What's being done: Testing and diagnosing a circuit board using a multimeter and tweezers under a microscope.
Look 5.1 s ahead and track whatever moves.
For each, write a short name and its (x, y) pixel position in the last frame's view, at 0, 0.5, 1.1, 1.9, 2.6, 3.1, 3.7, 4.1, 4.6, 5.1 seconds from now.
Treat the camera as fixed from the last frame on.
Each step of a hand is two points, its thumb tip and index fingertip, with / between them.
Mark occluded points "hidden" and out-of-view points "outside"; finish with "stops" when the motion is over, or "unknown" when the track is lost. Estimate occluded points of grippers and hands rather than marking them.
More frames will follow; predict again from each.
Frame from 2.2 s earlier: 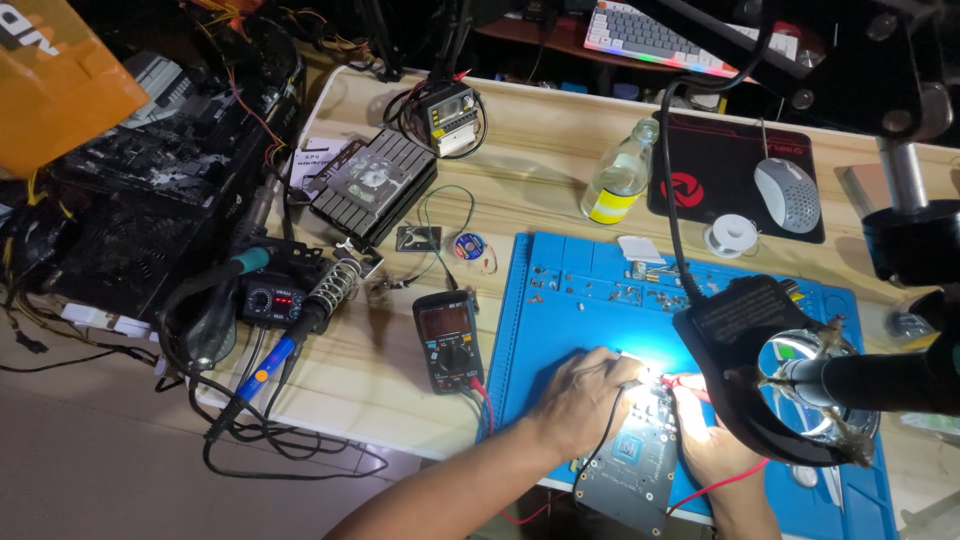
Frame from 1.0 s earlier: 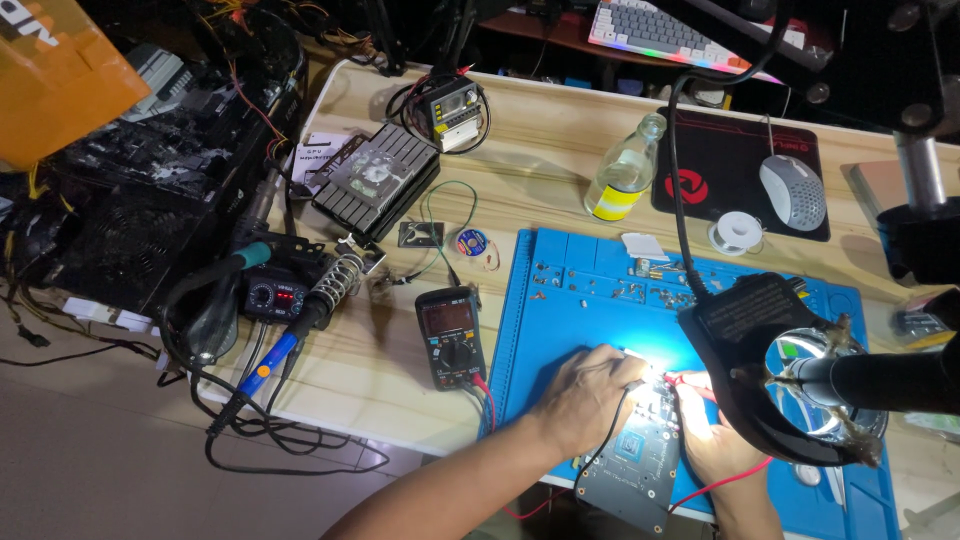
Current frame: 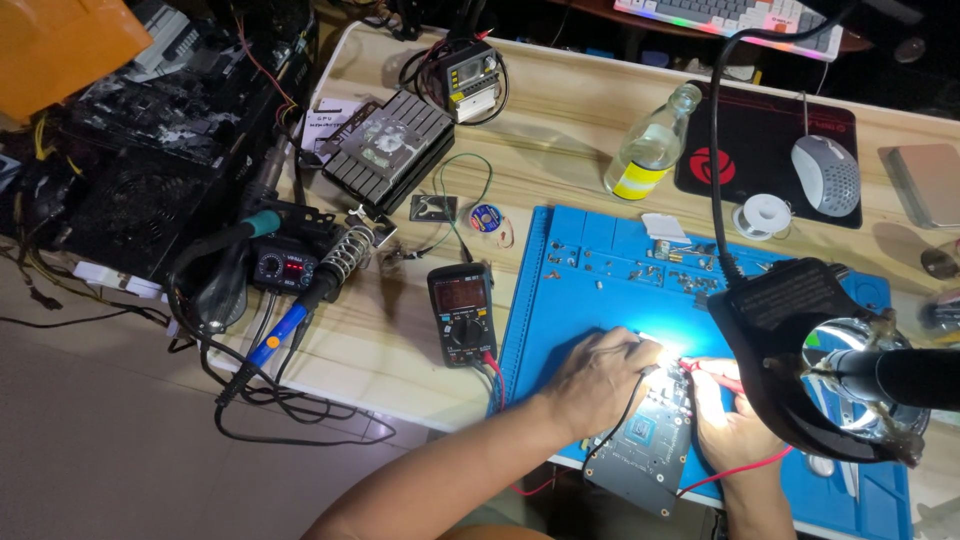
left hand: (638, 371)/(653, 367) (644, 375)/(654, 366) (625, 378)/(655, 364) (631, 372)/(658, 362) (628, 372)/(658, 362) (622, 375)/(656, 359) (626, 379)/(660, 360) (626, 379)/(658, 362) (636, 373)/(655, 360) (619, 377)/(658, 357)
right hand: (703, 366)/(698, 365) (703, 368)/(703, 382) (702, 376)/(700, 361) (693, 373)/(694, 359) (717, 368)/(714, 354) (729, 366)/(725, 353) (732, 366)/(730, 354) (729, 361)/(736, 362) (710, 363)/(695, 364) (703, 361)/(688, 370)

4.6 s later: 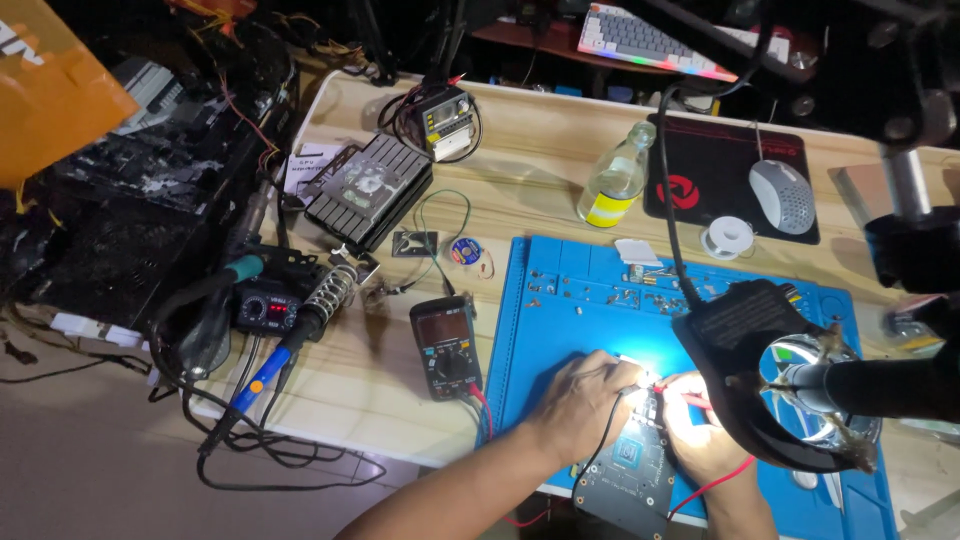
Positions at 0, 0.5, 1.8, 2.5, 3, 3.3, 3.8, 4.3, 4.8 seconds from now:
right hand: (688, 384)/(673, 386) (679, 382)/(666, 392) (692, 380)/(673, 381) (680, 382)/(670, 393) (677, 379)/(669, 390) (674, 378)/(668, 391) stops

